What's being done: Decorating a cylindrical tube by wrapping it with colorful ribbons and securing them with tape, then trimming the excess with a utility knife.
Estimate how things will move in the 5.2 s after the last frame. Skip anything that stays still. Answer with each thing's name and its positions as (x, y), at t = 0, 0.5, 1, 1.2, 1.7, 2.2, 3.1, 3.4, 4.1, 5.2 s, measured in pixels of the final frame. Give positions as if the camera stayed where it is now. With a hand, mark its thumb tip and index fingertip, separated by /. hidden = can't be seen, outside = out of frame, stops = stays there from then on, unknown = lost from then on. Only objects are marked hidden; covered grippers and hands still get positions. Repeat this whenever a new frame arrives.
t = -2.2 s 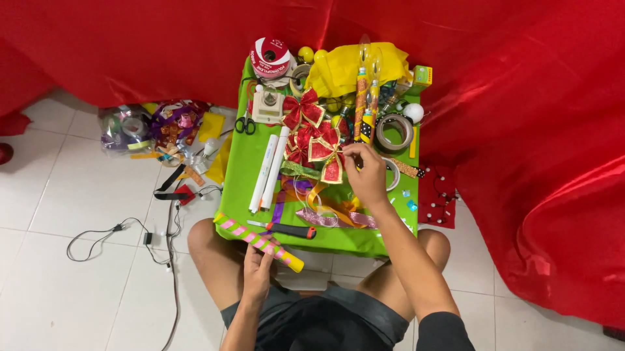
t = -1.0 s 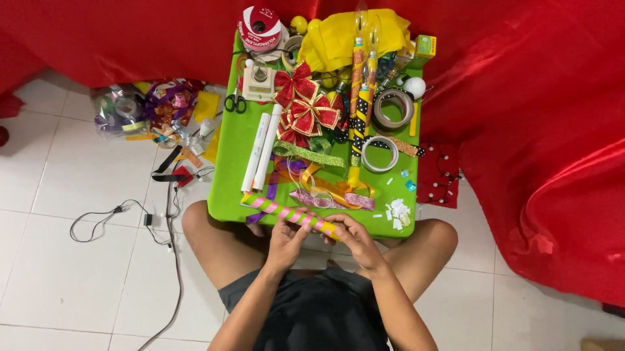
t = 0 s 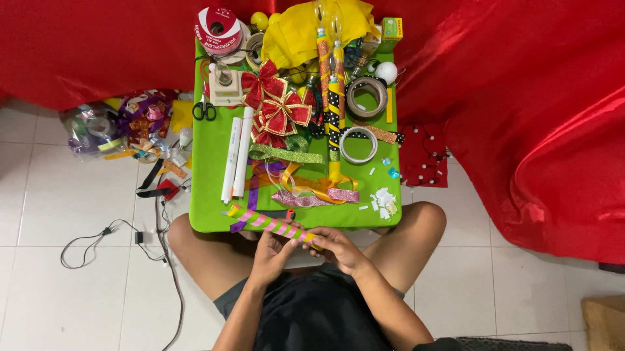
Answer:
yellow tube with pink and green stripes: (274, 226) (266, 224) (271, 225) (266, 223) (256, 226) (255, 227) (254, 232) (257, 232) (224, 223) (222, 231)
shiny teal ribbon: hidden hidden hidden hidden hidden hidden (299, 118) (313, 118) (339, 107) (245, 102)
left hand: (299, 242)/(292, 221) (286, 237)/(279, 218) (291, 239)/(284, 219) (285, 236)/(277, 216) (277, 238)/(268, 220) (275, 239)/(266, 221) (273, 244)/(266, 227) (276, 243)/(270, 226) (247, 233)/(237, 215) (245, 240)/(236, 222)
right hand: (315, 238)/(306, 234) (332, 215)/(331, 205) (307, 246)/(302, 235) (305, 236)/(302, 224) (303, 187)/(318, 163) (292, 192)/(298, 170) (311, 131)/(311, 109) (331, 128)/(325, 105) (356, 130)/(359, 89) (297, 184)/(293, 166)

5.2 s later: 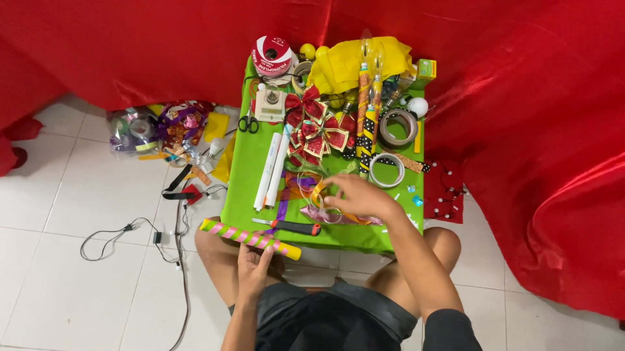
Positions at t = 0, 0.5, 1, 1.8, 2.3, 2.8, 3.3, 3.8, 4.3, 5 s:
yellow tube with pink and green stripes: (250, 239) (295, 238) (308, 240) (301, 240) (299, 239) (297, 240) (291, 229) (293, 238) (311, 246) (291, 233)
orange glitter ribbon strip: (411, 164) (411, 164) (411, 164) (405, 165) (410, 162) (437, 164) (325, 235) (317, 256) (327, 261) (354, 254)
left hand: (271, 250)/(263, 232) (313, 254)/(307, 233) (319, 247)/(322, 234) (314, 246)/(316, 234) (312, 246)/(314, 234) (310, 247)/(312, 235) (312, 243)/(311, 235) (307, 243)/(307, 238) (329, 253)/(327, 252) (304, 237)/(306, 224)
right hand: (328, 202)/(325, 184) (326, 258)/(318, 251) (348, 249)/(339, 244) (412, 172)/(420, 165) (414, 167)/(419, 166) (424, 161)/(428, 160) (330, 262)/(328, 257) (324, 275)/(330, 251) (329, 242)/(327, 237) (364, 247)/(362, 243)

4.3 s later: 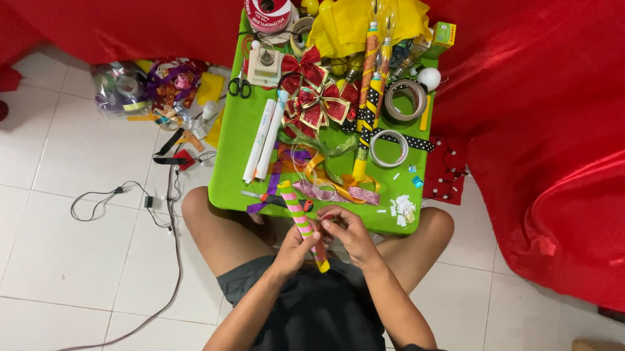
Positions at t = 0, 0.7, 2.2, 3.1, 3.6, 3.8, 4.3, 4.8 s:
yellow tube with pink and green stripes: (304, 226) (283, 212) (295, 219) (291, 219) (292, 219) (292, 221) (290, 221) (281, 215)
orange glitter ribbon strip: (318, 244) (347, 238) (335, 220) (329, 222) (327, 226) (329, 225) (322, 233) (316, 227)
left hand: (322, 234)/(320, 234) (297, 217)/(299, 204) (323, 237)/(310, 210) (319, 238)/(307, 214) (319, 238)/(308, 214) (319, 238)/(307, 214) (317, 237)/(306, 214) (310, 229)/(296, 207)
right hand: (322, 223)/(321, 218) (358, 231)/(357, 226) (343, 203)/(342, 200) (338, 211)/(340, 204) (340, 211)/(347, 215) (339, 210)/(346, 209) (324, 220)/(318, 219) (311, 244)/(309, 234)

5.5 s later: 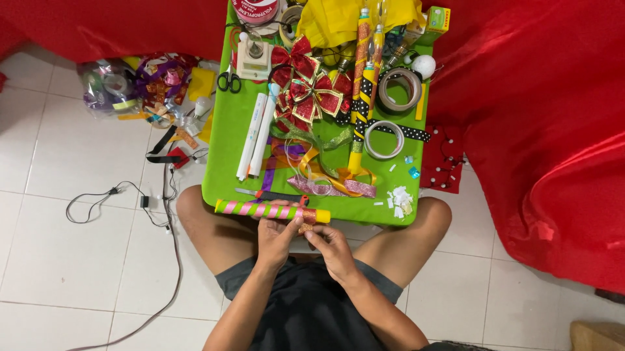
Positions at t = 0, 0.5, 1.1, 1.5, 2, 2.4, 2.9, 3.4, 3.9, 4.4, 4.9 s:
yellow tube with pink and green stripes: (272, 212) (274, 213) (274, 216) (275, 215) (276, 214) (273, 214) (281, 209) (282, 211) (288, 211) (317, 208) (365, 180)
orange glitter ribbon strip: (309, 219) (311, 218) (313, 219) (314, 216) (313, 217) (311, 219) (308, 236) (309, 239) (320, 240) (361, 227) (459, 201)
left hand: (304, 220)/(287, 203) (304, 222)/(289, 208) (306, 223)/(291, 210) (306, 224)/(291, 209) (306, 225)/(292, 209) (309, 227)/(291, 209) (302, 239)/(302, 212) (303, 243)/(303, 215) (304, 226)/(310, 214) (328, 218)/(332, 208) (375, 194)/(368, 186)
right hand: (306, 232)/(304, 236) (314, 227)/(309, 230) (326, 227)/(315, 224) (314, 238)/(309, 219) (315, 238)/(314, 212) (314, 237)/(315, 209) (320, 238)/(315, 225) (311, 242)/(309, 228) (316, 243)/(318, 230) (355, 225)/(352, 223) (466, 204)/(463, 201)

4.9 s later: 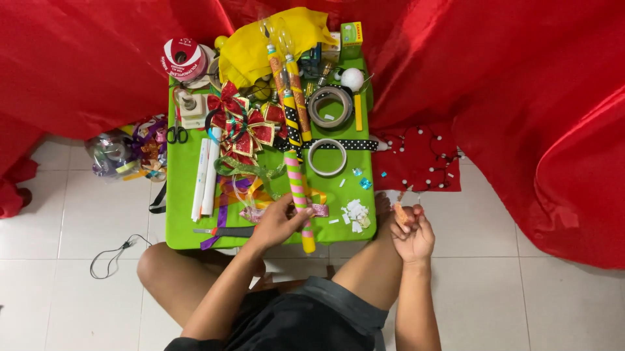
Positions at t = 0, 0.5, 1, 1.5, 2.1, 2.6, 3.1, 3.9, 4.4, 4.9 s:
yellow tube with pink and green stripes: (300, 200) (319, 218) (299, 232) (277, 224) stops
black and orange utility knife: (230, 232) (230, 232) (230, 232) (230, 232) (229, 221) (221, 237) (257, 262) (262, 269) (259, 263) (277, 251)
orange glitter ribbon strip: (401, 213) (396, 223) (399, 221) (370, 232) (290, 197) stops
left hand: (311, 213)/(308, 205) (308, 237)/(310, 221) (287, 231)/(294, 225) (270, 233)/(273, 218) (234, 225)/(233, 213) (203, 233)/(221, 217) (245, 249)/(268, 241) (248, 259)/(272, 253) (241, 268)/(269, 254) (216, 264)/(255, 249)
right hand: (422, 214)/(419, 211) (417, 217)/(414, 214) (424, 220)/(423, 217) (402, 229)/(399, 225) (325, 215)/(343, 193) (318, 227)/(322, 213) (296, 239)/(289, 228) (282, 242)/(270, 226) (281, 241)/(273, 225) (317, 223)/(308, 207)

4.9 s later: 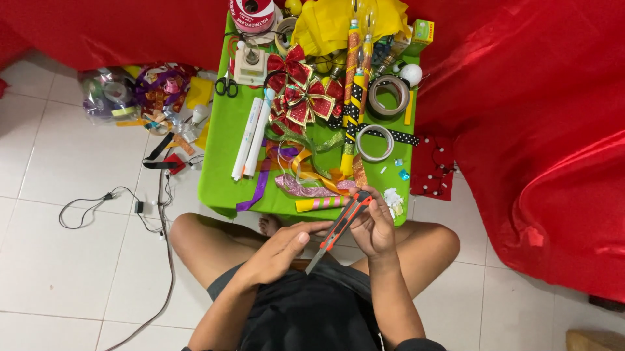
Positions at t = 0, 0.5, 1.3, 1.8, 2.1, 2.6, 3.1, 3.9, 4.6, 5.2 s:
black and orange utility knife: (342, 226) (309, 208) (297, 221) (297, 220) (296, 217) (300, 216) (302, 215) (302, 215) (308, 225) (312, 225)
left hand: (302, 231)/(331, 221) (308, 233)/(306, 200) (288, 215)/(306, 215) (289, 215)/(304, 215) (293, 216)/(306, 210) (297, 214)/(309, 208) (303, 215)/(306, 197) (306, 217)/(309, 202) (317, 233)/(330, 209) (317, 232)/(320, 197)
right hand: (374, 203)/(366, 188) (346, 229)/(354, 214) (331, 246)/(315, 239) (329, 243)/(316, 247) (332, 242)/(313, 241) (339, 241)/(320, 232) (330, 243)/(334, 224) (332, 239)/(334, 221) (329, 247)/(340, 226) (327, 247)/(338, 226)

